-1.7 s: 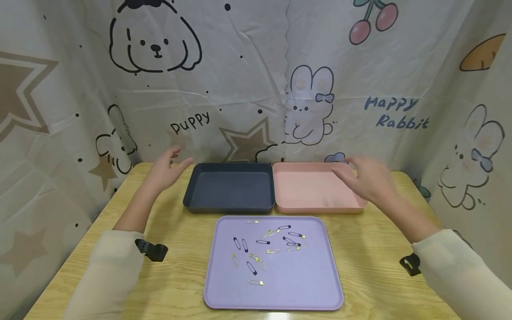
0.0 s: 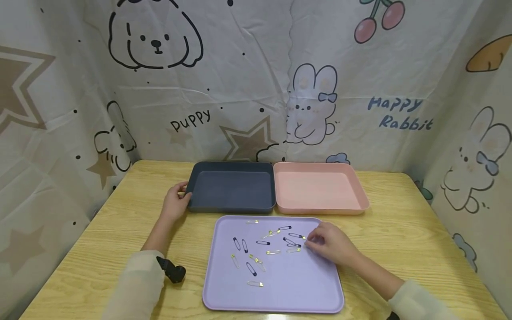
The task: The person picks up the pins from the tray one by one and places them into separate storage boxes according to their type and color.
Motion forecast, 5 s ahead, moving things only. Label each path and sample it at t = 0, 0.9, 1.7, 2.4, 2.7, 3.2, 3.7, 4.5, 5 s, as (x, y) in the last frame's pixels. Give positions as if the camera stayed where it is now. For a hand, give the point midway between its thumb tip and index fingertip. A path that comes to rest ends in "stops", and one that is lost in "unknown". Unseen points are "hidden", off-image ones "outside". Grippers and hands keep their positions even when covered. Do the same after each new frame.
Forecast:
gold safety pin: (301, 236) (304, 239) (286, 209) (260, 187) (247, 181) (238, 179) (231, 177) stops
right hand: (305, 241) (307, 239) (288, 209) (263, 188) (251, 183) (242, 180) (234, 176) (247, 179) (253, 184)

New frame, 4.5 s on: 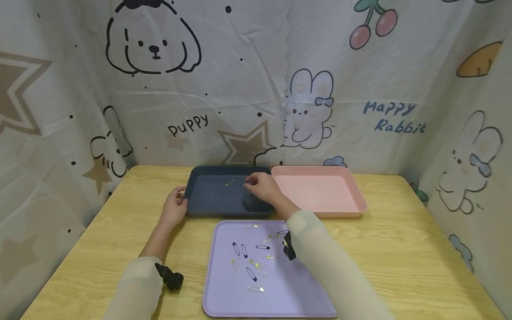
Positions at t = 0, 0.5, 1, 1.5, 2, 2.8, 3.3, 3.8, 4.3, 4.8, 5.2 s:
gold safety pin: (294, 255) (294, 255) (294, 255) (294, 255) (294, 255) (294, 255) (294, 255) (292, 255) (292, 254) (293, 250) (291, 239)
right hand: (245, 183) (252, 188) (261, 195) (273, 202) (280, 210) (294, 240) (297, 251) (296, 252) (296, 250) (296, 247) (295, 238)

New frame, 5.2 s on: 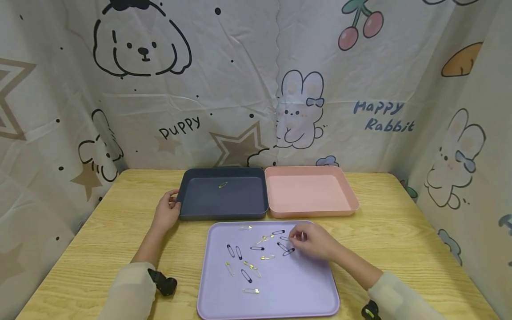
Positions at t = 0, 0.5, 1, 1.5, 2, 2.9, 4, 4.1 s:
gold safety pin: (285, 239) (278, 220) (266, 206) (252, 194) (239, 189) (227, 187) (227, 192) (227, 192)
right hand: (289, 238) (283, 221) (271, 207) (258, 194) (245, 190) (231, 186) stops

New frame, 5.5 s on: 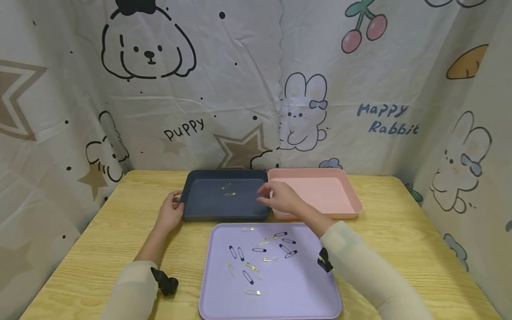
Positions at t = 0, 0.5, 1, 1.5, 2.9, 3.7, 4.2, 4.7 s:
gold safety pin: (270, 260) (270, 260) (270, 260) (268, 259) (270, 239) (257, 212) (253, 199) (242, 193)
right hand: (258, 197) (263, 217) (270, 246) (273, 256) (273, 233) (263, 214) (258, 201) (247, 195)

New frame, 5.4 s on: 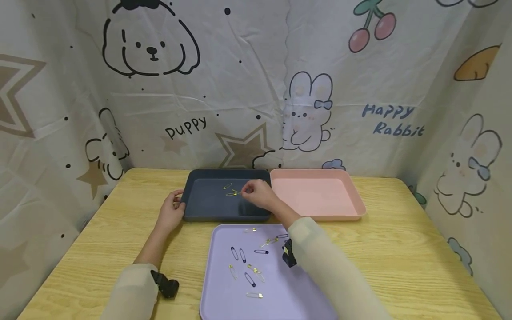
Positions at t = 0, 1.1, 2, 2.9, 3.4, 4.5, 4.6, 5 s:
right hand: (242, 193) (242, 191) (252, 195) (263, 207) (270, 221) (276, 238) stops

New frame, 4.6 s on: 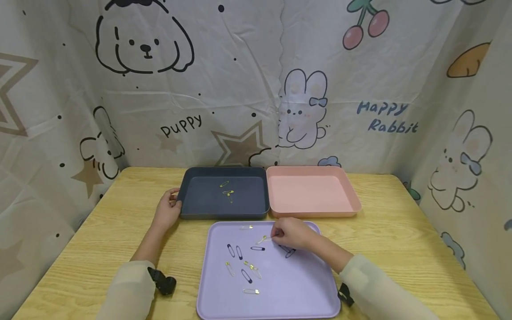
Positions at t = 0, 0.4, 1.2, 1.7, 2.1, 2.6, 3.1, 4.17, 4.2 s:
gold safety pin: (269, 238) (270, 237) (271, 233) (266, 221) (260, 210) (253, 199) (248, 191) (240, 186) (240, 186)
right hand: (272, 236) (272, 238) (276, 233) (272, 221) (266, 211) (258, 201) (253, 192) (246, 189) (245, 189)

